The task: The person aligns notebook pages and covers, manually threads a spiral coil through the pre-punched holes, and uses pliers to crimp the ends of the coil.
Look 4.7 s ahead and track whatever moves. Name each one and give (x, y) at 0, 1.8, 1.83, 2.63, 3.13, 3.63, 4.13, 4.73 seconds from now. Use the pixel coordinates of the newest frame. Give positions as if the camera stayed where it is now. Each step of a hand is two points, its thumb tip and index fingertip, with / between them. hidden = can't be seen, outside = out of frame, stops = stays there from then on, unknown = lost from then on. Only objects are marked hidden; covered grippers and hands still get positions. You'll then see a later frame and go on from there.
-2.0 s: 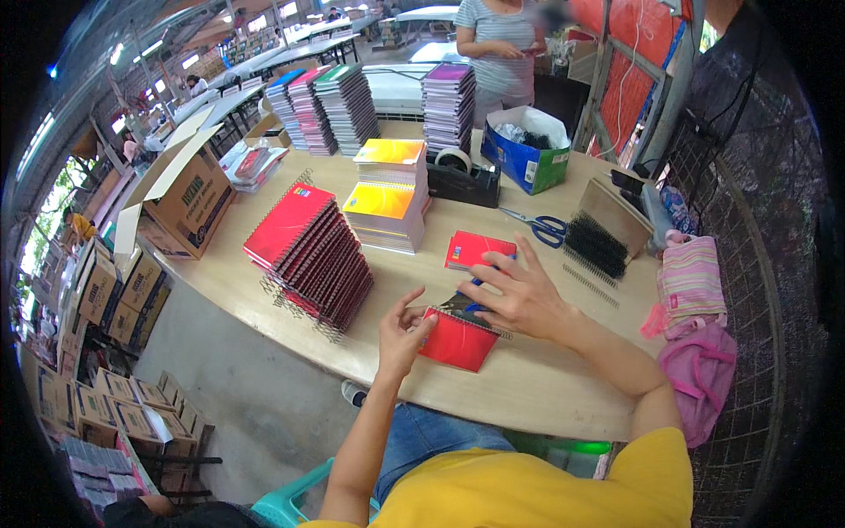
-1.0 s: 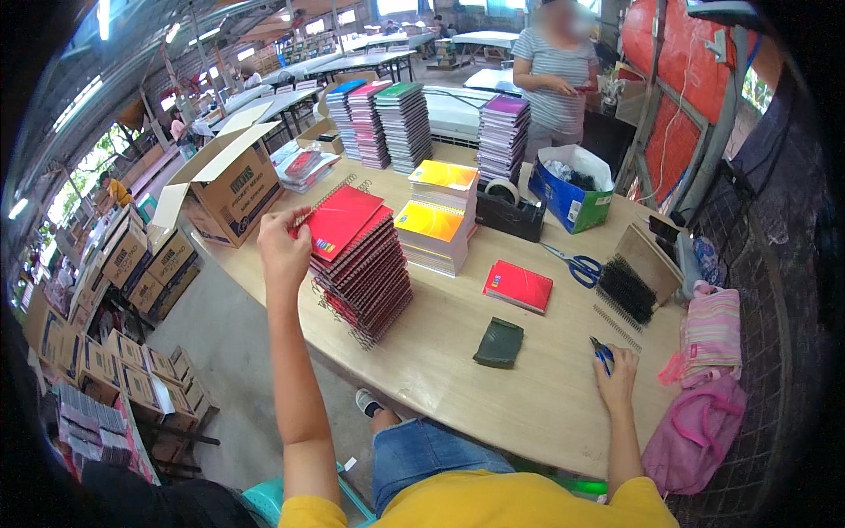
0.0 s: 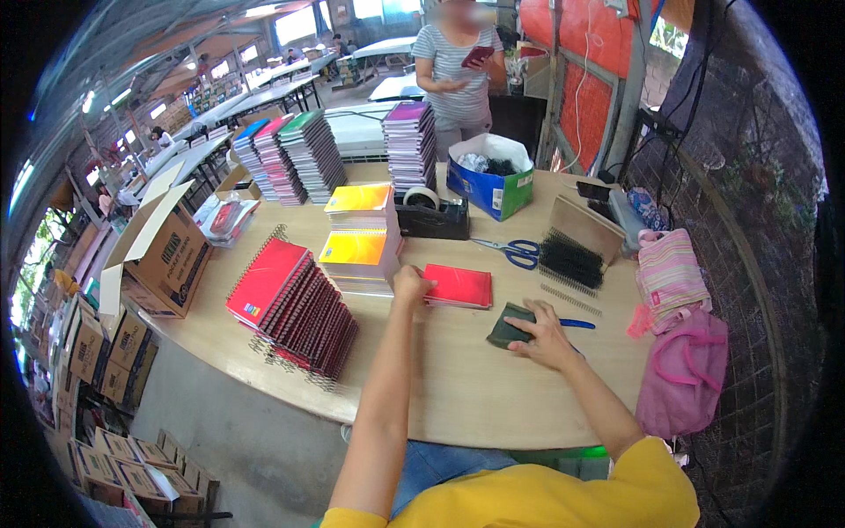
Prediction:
red notebook: (457, 285) (449, 356) (445, 357) (455, 345) (455, 347) (455, 358) (455, 363) (458, 366)
dark green rubber pad: (511, 326) (510, 317) (510, 317) (510, 317) (510, 317) (510, 317) (509, 324) (494, 341)
black spiral coil: (570, 300) (506, 346) (503, 344) hidden hidden hidden (519, 362) (505, 366)
left hand: (439, 284)/(421, 280) (433, 356)/(424, 347) (432, 357)/(423, 348) (444, 346)/(430, 336) (454, 343)/(429, 337) (454, 357)/(433, 346) (453, 363)/(431, 351) (455, 366)/(431, 353)
right hand: (513, 344)/(514, 318) (489, 353)/(485, 345) (486, 353)/(483, 345) (482, 337)/(483, 325) (482, 336)/(486, 328) (479, 364)/(475, 344) (522, 343)/(504, 320) (501, 351)/(477, 339)

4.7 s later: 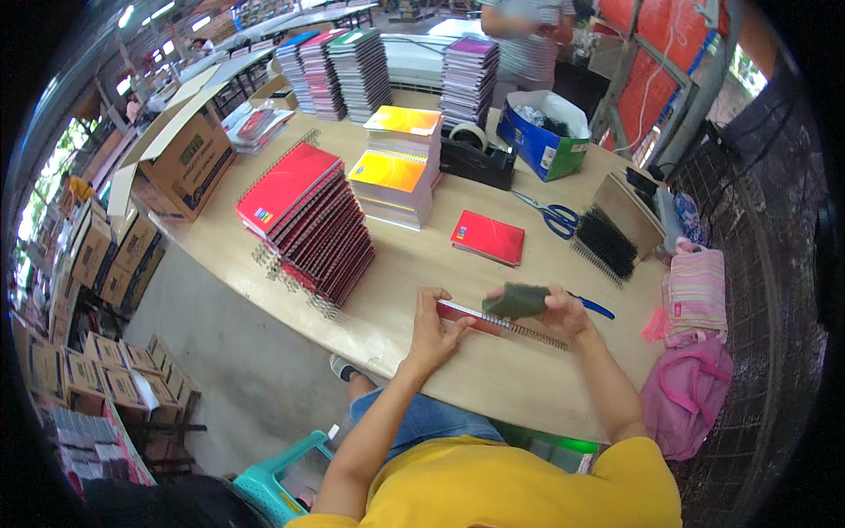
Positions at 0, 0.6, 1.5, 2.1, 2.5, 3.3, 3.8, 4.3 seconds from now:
red notebook: (471, 318) (476, 319) (472, 321) (493, 326) (489, 326) (485, 327) (483, 328) (479, 323)
dark green rubber pad: (518, 301) (502, 300) (470, 292) (490, 293) stops
black spiral coil: (520, 330) (512, 326) (488, 318) (506, 311) (509, 313) (503, 307) stops
left hand: (468, 317)/(447, 298) (476, 317)/(454, 295) (446, 302)/(434, 280) (478, 306)/(473, 276) (473, 306)/(466, 279) stops
right hand: (523, 314)/(499, 294) (512, 308)/(492, 297) (490, 293)/(470, 285) (492, 322)/(501, 302) (489, 311)/(495, 298) (480, 303)/(484, 292) stops

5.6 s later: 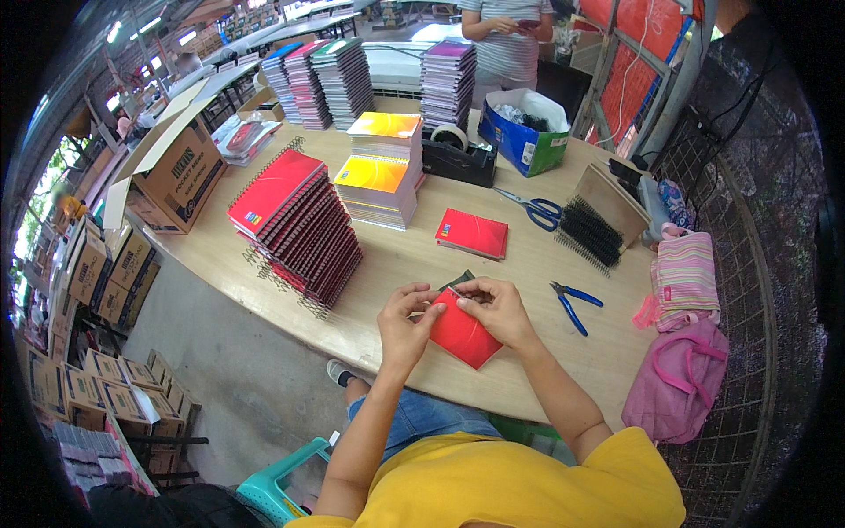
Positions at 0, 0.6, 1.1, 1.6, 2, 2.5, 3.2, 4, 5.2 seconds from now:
red notebook: (463, 333) (463, 331) (465, 331) (459, 325) (457, 323) (455, 333) (452, 319) (282, 197) (275, 189)
red notebook: (473, 232) (473, 232) (473, 232) (473, 232) (473, 232) (473, 232) (473, 232) (473, 232) (457, 221)
blue-handled pliers: (572, 301) (572, 301) (572, 301) (572, 301) (572, 301) (507, 291) (486, 291) (565, 307) (571, 309)
black spiral coil: (478, 298) (479, 303) (479, 303) (476, 303) (467, 305) (471, 319) (461, 303) (295, 199) (265, 171)
left hand: (441, 306)/(436, 294) (448, 310)/(445, 302) (450, 310)/(448, 300) (445, 301)/(446, 291) (438, 301)/(440, 291) (430, 301)/(432, 299) (425, 292)/(421, 285) (324, 153)/(326, 155) (433, 211)/(435, 187)
right hand: (459, 302)/(456, 289) (457, 300)/(457, 291) (456, 304)/(453, 290) (461, 301)/(462, 292) (475, 304)/(481, 287) (508, 311)/(517, 278) (492, 303)/(493, 279) (563, 318)/(575, 297) (574, 253)/(580, 248)

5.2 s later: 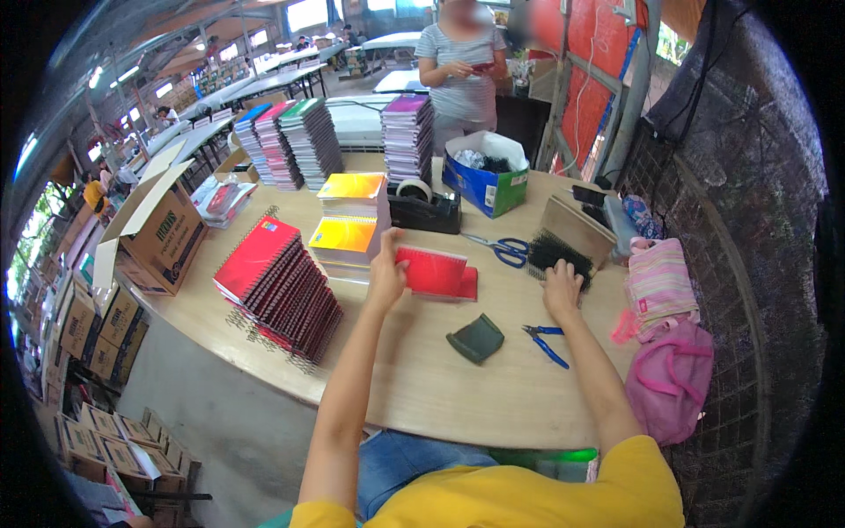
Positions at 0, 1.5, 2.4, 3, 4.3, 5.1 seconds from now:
red notebook: (430, 271) (425, 354) (428, 357) (424, 358) (436, 365) (441, 367)
dark green rubber pad: (475, 339) (475, 339) (475, 339) (475, 339) (465, 342) (458, 329)
black spiral coil: (556, 280) (489, 340) (473, 351) (493, 351) (480, 371) (461, 365)
left hand: (408, 264)/(407, 240) (414, 351)/(406, 343) (414, 357)/(407, 349) (418, 358)/(410, 349) (442, 364)/(414, 348) (424, 357)/(409, 344)
right hand: (548, 285)/(554, 279) (468, 343)/(462, 335) (454, 358)/(453, 344) (450, 361)/(449, 340) (462, 338)/(448, 339) (453, 332)/(449, 338)

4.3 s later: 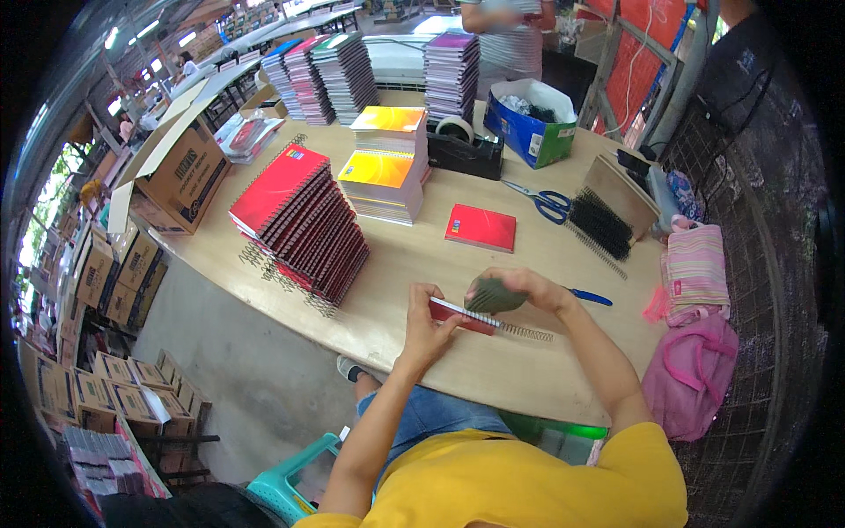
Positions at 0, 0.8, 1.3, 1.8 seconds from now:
dark green rubber pad: (495, 294) (488, 280) (468, 290) (469, 286)
black spiral coil: (507, 327) (489, 319) (489, 317) (479, 304)
left hand: (468, 316)/(440, 296) (450, 307)/(435, 291) (445, 305)/(437, 288) (441, 306)/(428, 272)
right hand: (494, 290)/(477, 290) (485, 282)/(478, 288) (471, 281)/(467, 284) (582, 306)/(596, 283)

